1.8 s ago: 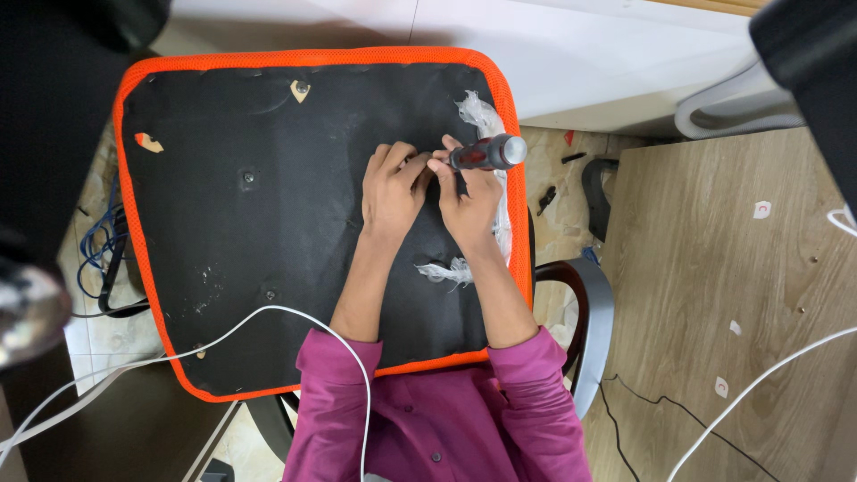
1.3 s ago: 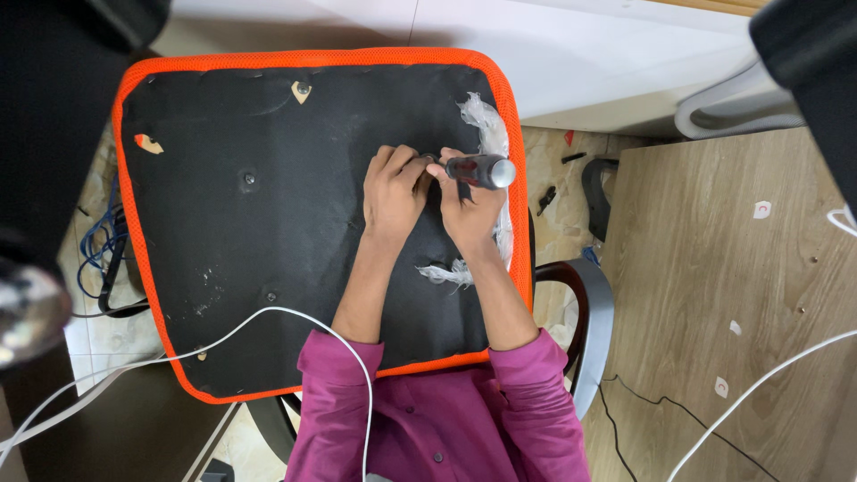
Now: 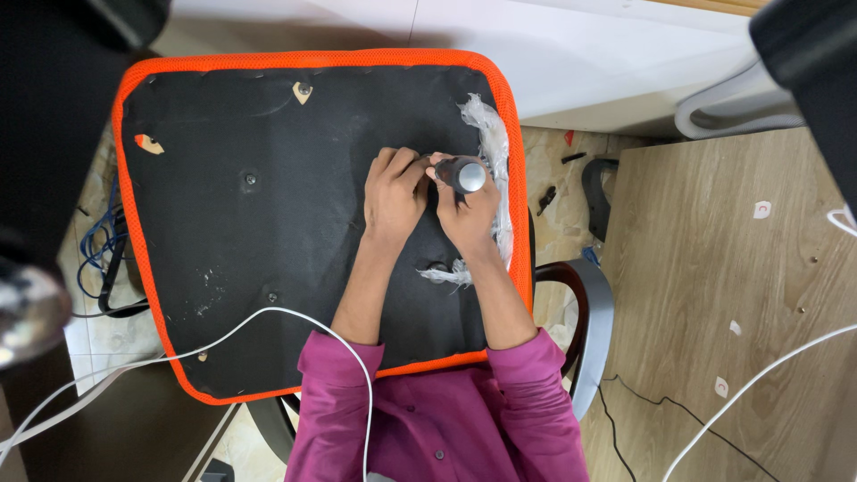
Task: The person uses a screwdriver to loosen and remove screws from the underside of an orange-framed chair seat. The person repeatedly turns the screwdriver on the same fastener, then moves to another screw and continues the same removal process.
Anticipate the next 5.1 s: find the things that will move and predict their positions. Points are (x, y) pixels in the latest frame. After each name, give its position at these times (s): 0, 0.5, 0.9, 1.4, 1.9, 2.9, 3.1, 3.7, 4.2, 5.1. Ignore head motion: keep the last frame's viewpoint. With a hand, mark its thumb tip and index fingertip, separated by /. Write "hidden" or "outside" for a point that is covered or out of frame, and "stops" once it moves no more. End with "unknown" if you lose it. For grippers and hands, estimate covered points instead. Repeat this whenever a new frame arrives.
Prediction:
black and red screwdriver: (454, 171) (459, 168) (459, 171) (462, 175) (463, 175) (463, 171) (485, 163) (488, 177) (471, 183) (462, 182)
right hand: (436, 169)/(434, 162) (440, 168)/(438, 161) (437, 169)/(440, 160) (439, 169)/(440, 164) (439, 171)/(440, 164) (444, 170)/(440, 159) (443, 166)/(444, 153) (445, 169)/(453, 150) (440, 172)/(442, 166) (431, 173)/(438, 168)

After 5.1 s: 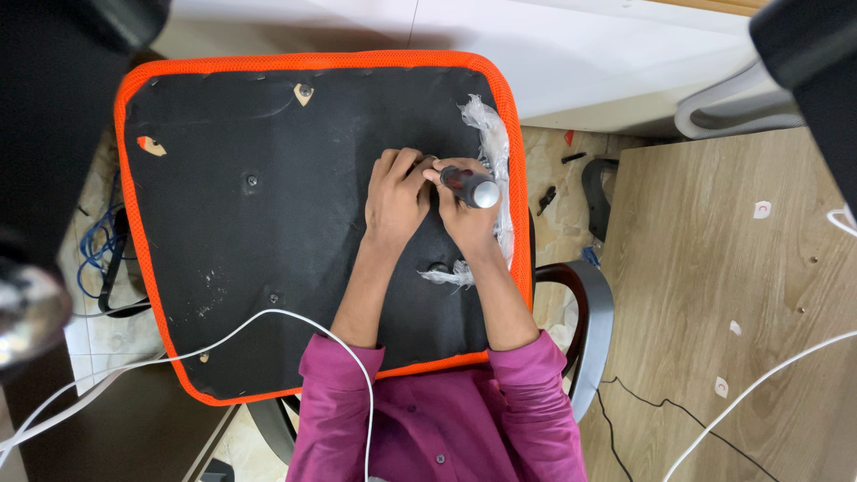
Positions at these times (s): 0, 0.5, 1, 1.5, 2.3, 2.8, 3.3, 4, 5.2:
black and red screwdriver: (461, 182) (474, 174) (470, 177) (472, 176) (472, 177) (472, 179) (463, 184) (474, 200) (457, 173)
left hand: (424, 174)/(432, 162) (425, 173)/(432, 161) (424, 175)/(431, 161) (425, 176)/(431, 162) (426, 175)/(432, 161) (425, 176)/(432, 162) (425, 176)/(433, 162) (429, 183)/(433, 166) (428, 196)/(439, 184)

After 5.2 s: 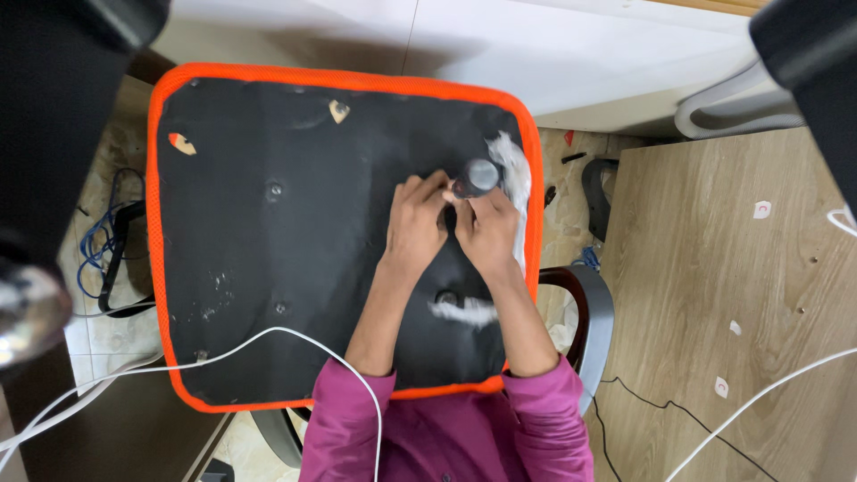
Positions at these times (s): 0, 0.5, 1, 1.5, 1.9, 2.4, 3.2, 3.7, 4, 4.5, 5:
black and red screwdriver: (470, 182) (473, 172) (480, 176) (478, 168) (478, 186) (475, 189) (471, 183) (449, 196) (478, 176) (485, 173) (465, 191)
left hand: (440, 203)/(451, 192) (450, 205)/(452, 197) (439, 200)/(439, 188) (441, 194)/(440, 185) (441, 196)/(440, 186) (439, 199)/(439, 185) (441, 202)/(441, 190) (434, 200)/(440, 184) (437, 194)/(441, 177) (435, 187)/(441, 175) (119, 169)/(134, 138)
right hand: (451, 192)/(454, 184) (453, 191)/(457, 191) (451, 186)/(450, 179) (450, 181)/(449, 174) (450, 188)/(448, 181) (448, 190)/(447, 182) (446, 190)/(445, 183) (439, 194)/(436, 187) (448, 184)/(459, 175) (452, 179)/(455, 174) (453, 190)/(450, 184)

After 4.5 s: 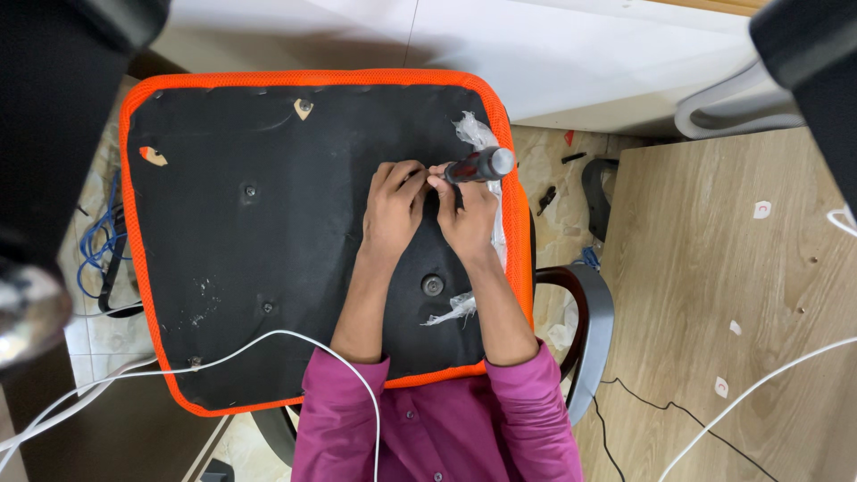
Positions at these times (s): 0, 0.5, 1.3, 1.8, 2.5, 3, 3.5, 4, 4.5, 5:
black and red screwdriver: (469, 169) (450, 188) (425, 183) (447, 183) (427, 181) (466, 178) (460, 155) (462, 155) (449, 145) (459, 154)
orange-edged black chair seat: (323, 233) (322, 236) (307, 229) (317, 232) (304, 210) (317, 225) (301, 210) (301, 214) (307, 211) (312, 216)
brass screw: hidden (422, 184) (406, 176) (418, 178) (411, 169) (424, 178) (418, 169) (419, 168) hidden hidden
left hand: (421, 185)/(427, 173) (103, 173)/(118, 141) outside/(0, 248) (209, 135)/(178, 111) (362, 125)/(320, 67) (370, 109)/(331, 63) (371, 94)/(332, 40) (366, 108)/(330, 55) (415, 170)/(422, 148) (417, 168)/(420, 160)
right hand: (436, 176)/(439, 171) (438, 187)/(434, 180) (427, 186)/(418, 173) (435, 186)/(427, 174) (429, 185)/(421, 168) (441, 180)/(436, 175) (434, 168)/(433, 161) (432, 164)/(433, 158) (430, 158)/(430, 147) (434, 161)/(434, 154)

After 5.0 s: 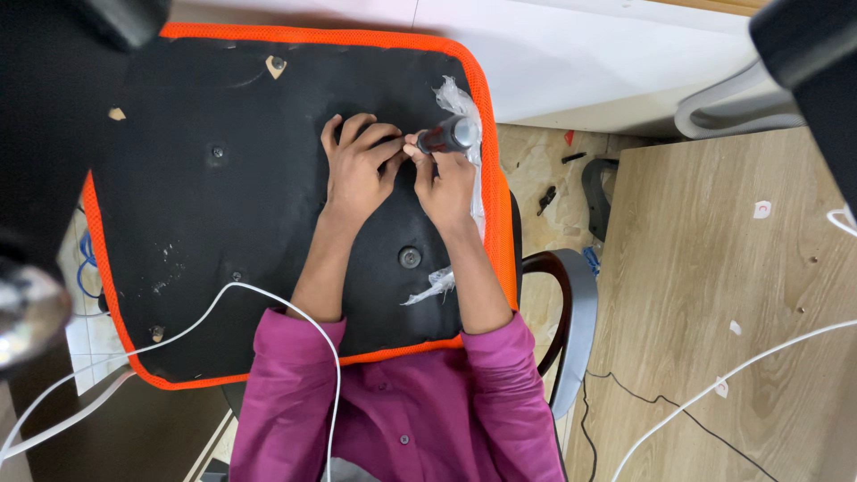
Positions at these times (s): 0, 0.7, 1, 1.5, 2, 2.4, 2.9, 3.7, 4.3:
black and red screwdriver: (439, 138) (429, 127) (434, 144) (432, 131) (373, 176) (407, 149) (415, 148) (434, 138) (415, 126)
left hand: (399, 154)/(403, 146) (398, 151)/(399, 141) (397, 152)/(396, 142) (392, 152)/(392, 145) (389, 158)/(389, 143) (388, 158)/(391, 145) (394, 158)/(396, 147) (400, 163)/(398, 153) (385, 148)/(386, 141)
right hand: (415, 145)/(414, 138) (401, 139)/(410, 134) (412, 147)/(407, 134) (405, 144)/(408, 128) (399, 160)/(388, 146) (403, 154)/(394, 139) (409, 154)/(402, 139) (410, 153)/(409, 146) (394, 142)/(397, 132)

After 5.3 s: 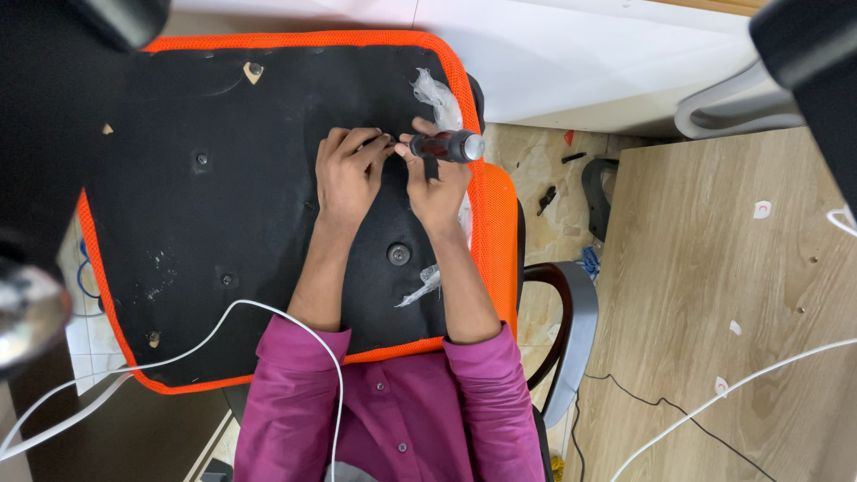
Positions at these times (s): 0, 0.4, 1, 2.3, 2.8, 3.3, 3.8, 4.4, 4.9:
black and red screwdriver: (434, 146) (436, 142) (432, 155) (441, 136) (440, 132) (408, 147) (431, 132) (414, 148) (414, 151)
orange-edged black chair seat: (280, 204) (280, 204) (279, 204) (288, 209) (281, 229) (277, 223) stops
left hand: (385, 147)/(386, 136) (386, 149)/(384, 139) (383, 149)/(383, 140) (403, 160)/(404, 147) (414, 166)/(402, 164) (396, 163)/(391, 158) (382, 156)/(384, 150) (378, 151)/(380, 150) (385, 155)/(382, 151)
right hand: (402, 146)/(416, 129) (405, 147)/(415, 123) (397, 150)/(419, 119) (401, 146)/(429, 115) (402, 156)/(417, 135) (393, 161)/(393, 147) (395, 149)/(408, 125) (382, 152)/(403, 123) (393, 155)/(400, 132)

